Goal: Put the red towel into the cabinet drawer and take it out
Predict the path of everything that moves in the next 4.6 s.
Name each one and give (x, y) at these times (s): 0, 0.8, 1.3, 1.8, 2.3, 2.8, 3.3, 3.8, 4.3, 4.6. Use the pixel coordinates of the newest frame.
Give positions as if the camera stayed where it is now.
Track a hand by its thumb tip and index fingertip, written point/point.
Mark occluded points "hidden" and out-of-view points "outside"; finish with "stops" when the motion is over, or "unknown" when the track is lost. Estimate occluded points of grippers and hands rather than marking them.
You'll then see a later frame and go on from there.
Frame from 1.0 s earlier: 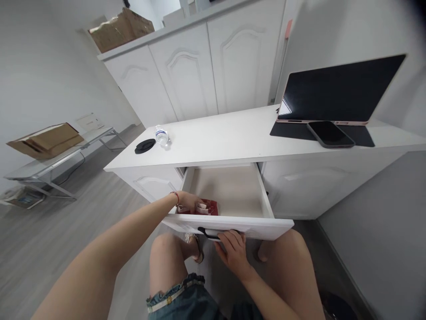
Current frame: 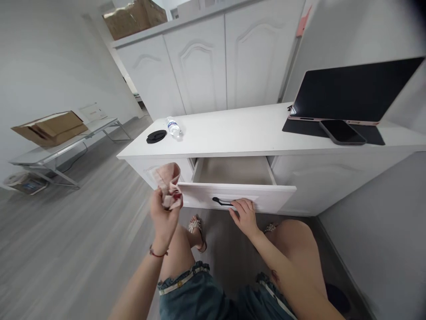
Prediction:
red towel with white border: (169, 184) (218, 183) (249, 186) (265, 188) (267, 204) (242, 210) (202, 206) (215, 200) (233, 197) (224, 197)
white drawer with black handle: (233, 188) (239, 179) (239, 179) (239, 179) (239, 179) (239, 179) (235, 182) stops
left hand: (176, 198)/(171, 192) (224, 201)/(231, 197) (260, 202)/(268, 195) (274, 203)/(282, 200) (270, 217)/(278, 214) (241, 220)/(246, 214) (202, 216)/(206, 203) (218, 209)/(209, 192) (230, 215)/(242, 209) (222, 211)/(229, 203)
right hand: (230, 209)/(230, 204) (233, 219)/(235, 209) (243, 218)/(239, 212) (245, 207)/(241, 200) (289, 226)/(283, 226) (275, 221)/(270, 219) (261, 193)/(261, 182) stops

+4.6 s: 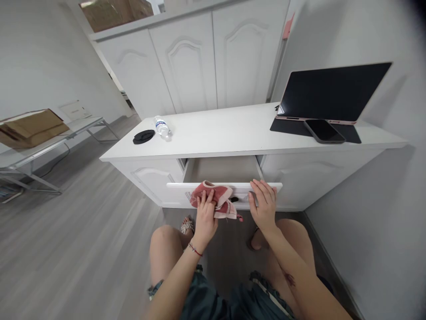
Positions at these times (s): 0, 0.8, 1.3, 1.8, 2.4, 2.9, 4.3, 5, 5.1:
red towel with white border: (214, 198) (185, 203) (200, 214) (203, 218) (205, 223) (208, 221) (208, 227) (203, 222) (203, 223)
white drawer with black handle: (224, 180) (222, 184) (222, 181) (222, 175) (220, 170) stops
left hand: (212, 212)/(219, 204) (190, 212)/(184, 196) (200, 215)/(199, 205) unknown
right hand: (251, 194)/(250, 182) (225, 211)/(218, 201) (224, 202)/(218, 196) (224, 189)/(219, 183) (223, 177)/(219, 173) (223, 180)/(220, 173) (226, 212)/(228, 208) (225, 196)/(222, 190) (224, 198)/(221, 192)

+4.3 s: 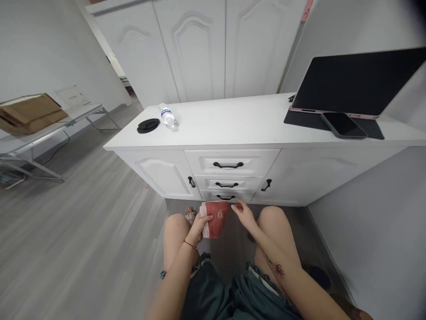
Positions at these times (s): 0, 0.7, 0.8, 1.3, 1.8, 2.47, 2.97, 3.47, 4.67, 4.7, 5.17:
red towel with white border: (214, 219) (209, 214) (209, 215) (208, 216) (211, 228) (202, 212) (214, 183) (218, 204) hidden hidden (242, 190)
white drawer with black handle: (227, 183) (224, 182) (224, 183) (226, 184) (229, 193) (230, 206) (230, 206) (231, 207) stops
left hand: (213, 216)/(212, 211) (209, 212)/(206, 207) (209, 212)/(207, 207) (208, 213)/(206, 208) (205, 225)/(205, 217) (200, 214)/(200, 209) (213, 196)/(216, 191) (219, 214)/(220, 205) unknown
right hand: (232, 205)/(234, 201) (230, 189)/(227, 183) (229, 191)/(227, 185) (228, 198)/(227, 187) (232, 215)/(228, 203) (232, 241)/(228, 227) (231, 237)/(228, 226) (228, 237)/(227, 225) (223, 238)/(223, 227) stops

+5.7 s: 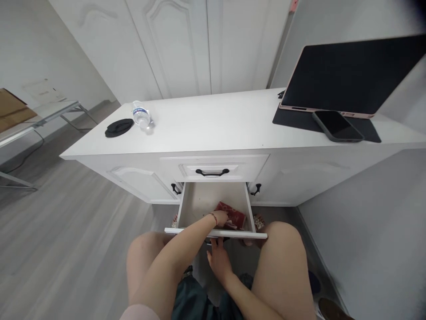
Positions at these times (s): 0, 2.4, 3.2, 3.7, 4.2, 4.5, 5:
red towel with white border: (231, 216) (221, 214) (167, 209) (152, 220) (192, 197) (197, 197) (214, 196)
white drawer with black handle: (214, 213) (215, 216) (213, 207) (212, 201) (217, 199) stops
left hand: (222, 226)/(228, 226) (220, 217)/(219, 214) (167, 213)/(168, 210) (157, 220)/(154, 211) (201, 208)/(201, 197) (208, 207)/(210, 202) (224, 207)/(226, 204)

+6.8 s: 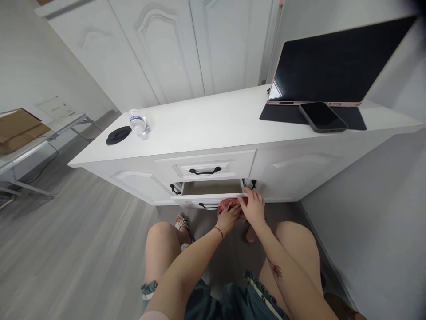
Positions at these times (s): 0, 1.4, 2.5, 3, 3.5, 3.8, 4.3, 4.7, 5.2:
red towel with white border: (228, 205) (190, 208) (210, 207) (208, 208) (206, 210) (204, 211) (199, 226) (193, 229) (191, 234)
left hand: (238, 217)/(244, 212) (185, 204)/(187, 203) unknown
right hand: (240, 196)/(243, 189) (235, 198)/(239, 194) (222, 205)/(218, 197) (218, 205)/(216, 198) (217, 207)/(215, 199) (214, 212)/(209, 204) (204, 221)/(197, 217) (205, 211)/(202, 209) (204, 208)/(202, 211)

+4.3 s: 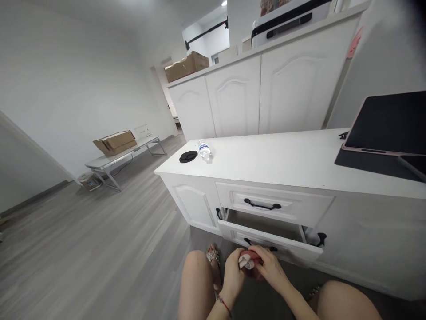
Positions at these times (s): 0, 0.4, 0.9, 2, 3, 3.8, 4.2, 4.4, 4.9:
red towel with white border: (250, 263) (243, 264) (238, 270) (239, 269) (254, 262) (249, 251) (250, 250) (251, 249) (254, 252)
white drawer with black handle: (263, 237) (263, 237) (262, 236) (260, 226) stops
left hand: (244, 269)/(249, 252) (235, 273)/(240, 262) (232, 273)/(236, 267) (234, 271)/(237, 268) (240, 249)/(243, 242) (245, 245)/(247, 239) (241, 245)/(241, 237) (227, 238)/(228, 235) (218, 235)/(220, 237)
right hand: (256, 260)/(247, 251) (254, 248)/(250, 245) (253, 245)/(249, 247) (252, 229)/(250, 231) (264, 252)/(258, 250) (256, 244)/(253, 239) (262, 240)/(256, 240) (280, 241)/(273, 240) (290, 247)/(283, 244)

